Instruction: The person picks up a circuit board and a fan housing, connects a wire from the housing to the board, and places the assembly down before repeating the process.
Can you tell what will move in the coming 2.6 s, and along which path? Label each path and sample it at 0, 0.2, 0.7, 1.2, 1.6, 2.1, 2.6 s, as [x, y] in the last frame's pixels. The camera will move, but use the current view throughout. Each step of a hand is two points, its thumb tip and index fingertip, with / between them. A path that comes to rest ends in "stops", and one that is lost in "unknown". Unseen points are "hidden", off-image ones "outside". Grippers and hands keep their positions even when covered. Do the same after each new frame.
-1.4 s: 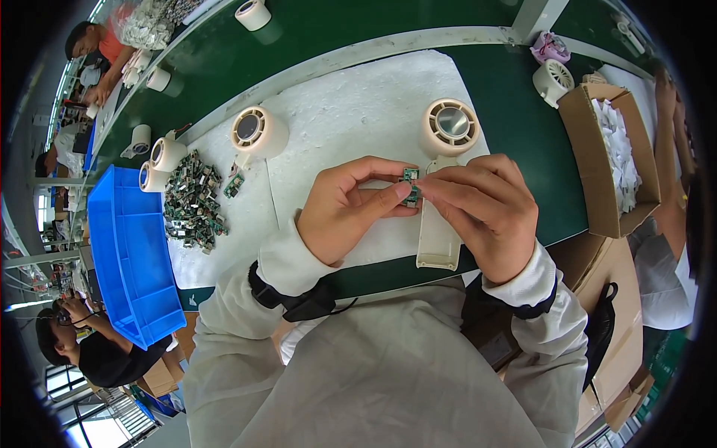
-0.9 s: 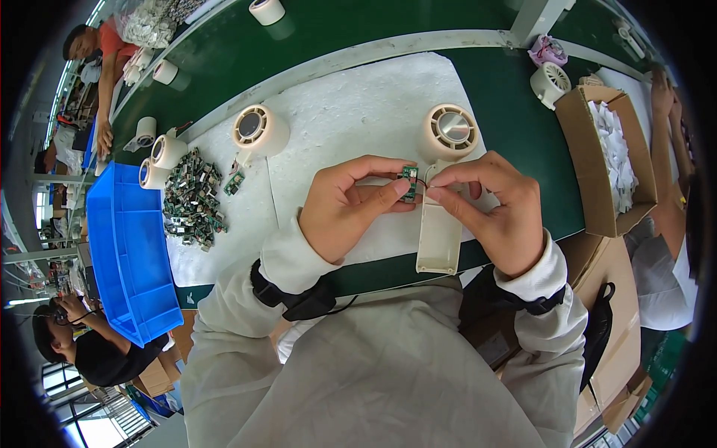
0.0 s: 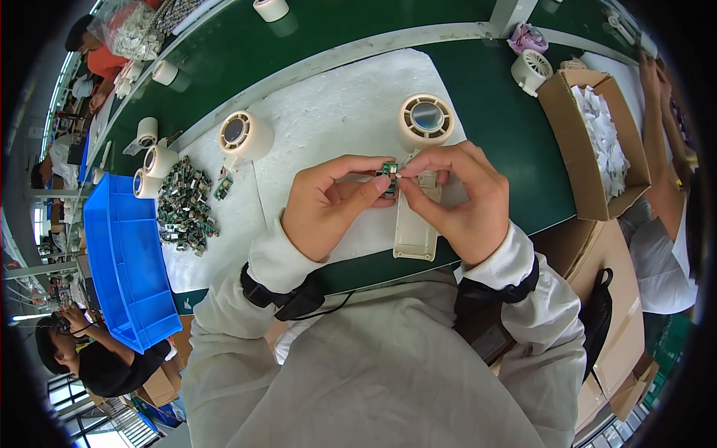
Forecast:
small green circuit board: [388, 180] [388, 180] [400, 181] [400, 197] [399, 199] [394, 187] [398, 179]
cream fan housing with handle: [420, 168] [421, 169] [430, 183] [430, 203] [433, 205] [435, 199] [438, 195]
left hand: [380, 185]/[391, 161] [378, 183]/[391, 162] [371, 193]/[401, 170] [368, 209]/[410, 195] [366, 210]/[407, 193] [382, 196]/[400, 167] [375, 196]/[400, 169]
right hand: [412, 187]/[415, 170] [412, 185]/[415, 169] [422, 189]/[440, 156] [426, 207]/[452, 184] [426, 209]/[454, 185] [418, 193]/[457, 166] [426, 186]/[466, 168]

